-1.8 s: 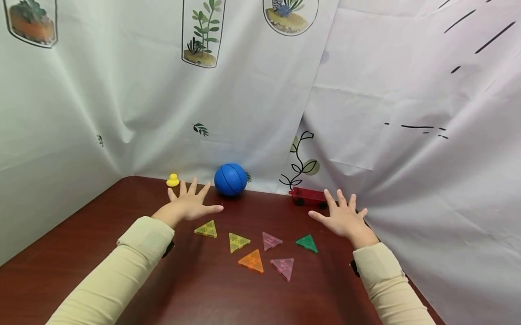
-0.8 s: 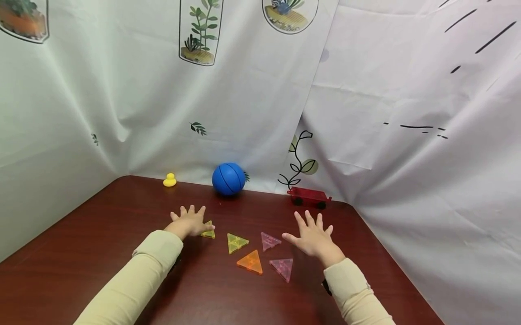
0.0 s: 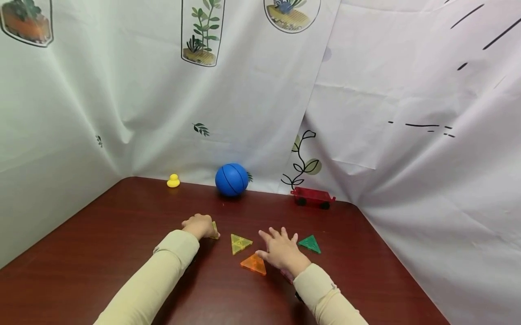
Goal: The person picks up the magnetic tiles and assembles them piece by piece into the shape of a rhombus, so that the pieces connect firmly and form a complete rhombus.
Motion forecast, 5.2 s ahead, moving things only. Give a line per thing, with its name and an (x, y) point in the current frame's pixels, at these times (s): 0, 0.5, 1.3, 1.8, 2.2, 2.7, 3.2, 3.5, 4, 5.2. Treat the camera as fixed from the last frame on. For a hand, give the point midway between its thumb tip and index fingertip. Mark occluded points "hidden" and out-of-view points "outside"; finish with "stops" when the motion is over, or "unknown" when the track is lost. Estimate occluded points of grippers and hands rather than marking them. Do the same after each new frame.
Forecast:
yellow triangular magnetic tile: (214, 229) hidden hidden (215, 229) (213, 232) (220, 238) (228, 245) (232, 241) stops
left hand: (209, 235) (210, 237) (211, 234) (208, 230) (205, 230) (214, 235) (225, 240) (229, 240) stops
right hand: (254, 245) (247, 252) (236, 261) (236, 259) (237, 259) (241, 260) (236, 261) (236, 261) (245, 252) (249, 269)

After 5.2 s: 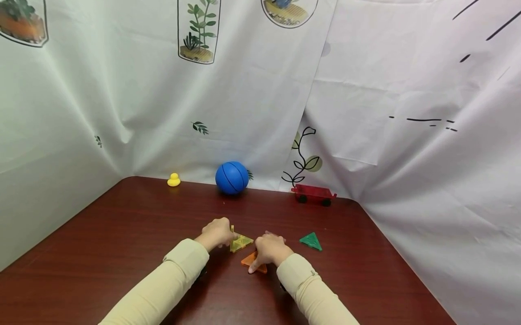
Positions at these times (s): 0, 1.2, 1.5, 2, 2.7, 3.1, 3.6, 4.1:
orange triangular magnetic tile: (254, 262) (257, 251) (258, 241) (254, 228) (245, 227) stops
right hand: (249, 267) (254, 251) (256, 242) (254, 229) (246, 228) (242, 230) stops

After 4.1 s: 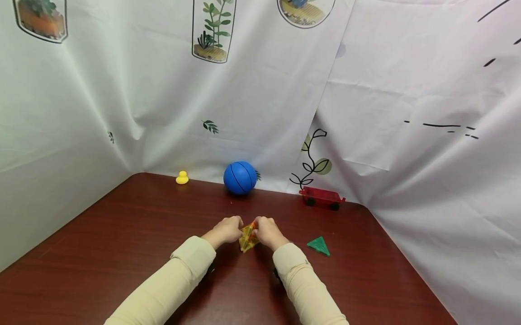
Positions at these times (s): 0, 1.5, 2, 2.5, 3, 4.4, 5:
pink triangular magnetic tile: hidden (276, 240) (280, 242) (294, 241) (293, 255) (312, 270) (311, 271)
left hand: (237, 234) (248, 233) (256, 242) (261, 251) (264, 254) (278, 267) (282, 271)
right hand: (249, 232) (273, 251) (280, 244) (295, 245) (297, 257) (311, 275) (308, 279)

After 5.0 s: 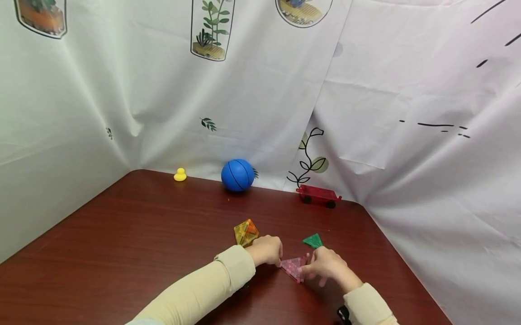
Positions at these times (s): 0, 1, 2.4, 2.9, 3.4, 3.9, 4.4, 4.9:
green triangular magnetic tile: (313, 241) (316, 243) (320, 239) (303, 262) (295, 274) (294, 271) stops
right hand: (303, 275) (313, 245) (322, 237) (304, 257) (295, 269) (292, 268) (291, 269) (296, 262)

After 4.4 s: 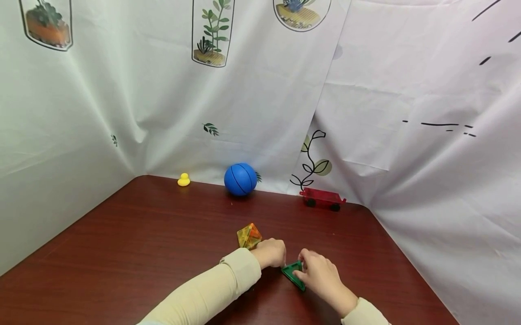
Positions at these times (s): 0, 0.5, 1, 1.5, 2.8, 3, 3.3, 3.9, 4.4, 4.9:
yellow triangular magnetic tile: (244, 236) (244, 236) (244, 236) (244, 236) (245, 238) (245, 238) (246, 242) (246, 243) (248, 246) (251, 247)
green triangular magnetic tile: (295, 274) (295, 272) (295, 272) (294, 272) (295, 272) (295, 271) (298, 269) (299, 265) (297, 262) (294, 258)
left hand: (280, 270) (279, 269) (278, 270) (274, 255) (241, 231) (241, 234) (241, 237) (241, 239) (241, 242) (244, 243)
right hand: (293, 273) (299, 265) (300, 271) (301, 276) (299, 279) (300, 279) (301, 276) (300, 267) (297, 260) (294, 256)

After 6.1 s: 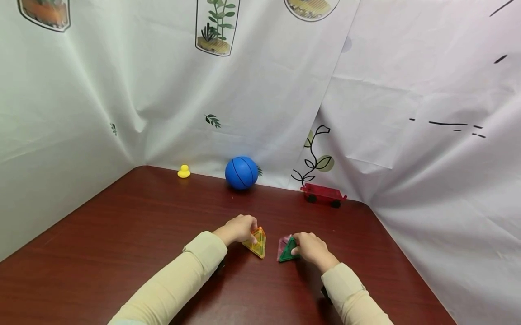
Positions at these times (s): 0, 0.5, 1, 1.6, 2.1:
green triangular magnetic tile: (288, 251) (286, 250) (284, 250) (281, 250) (277, 247)
right hand: (288, 250) (286, 248) (283, 249) (280, 249) (274, 243)

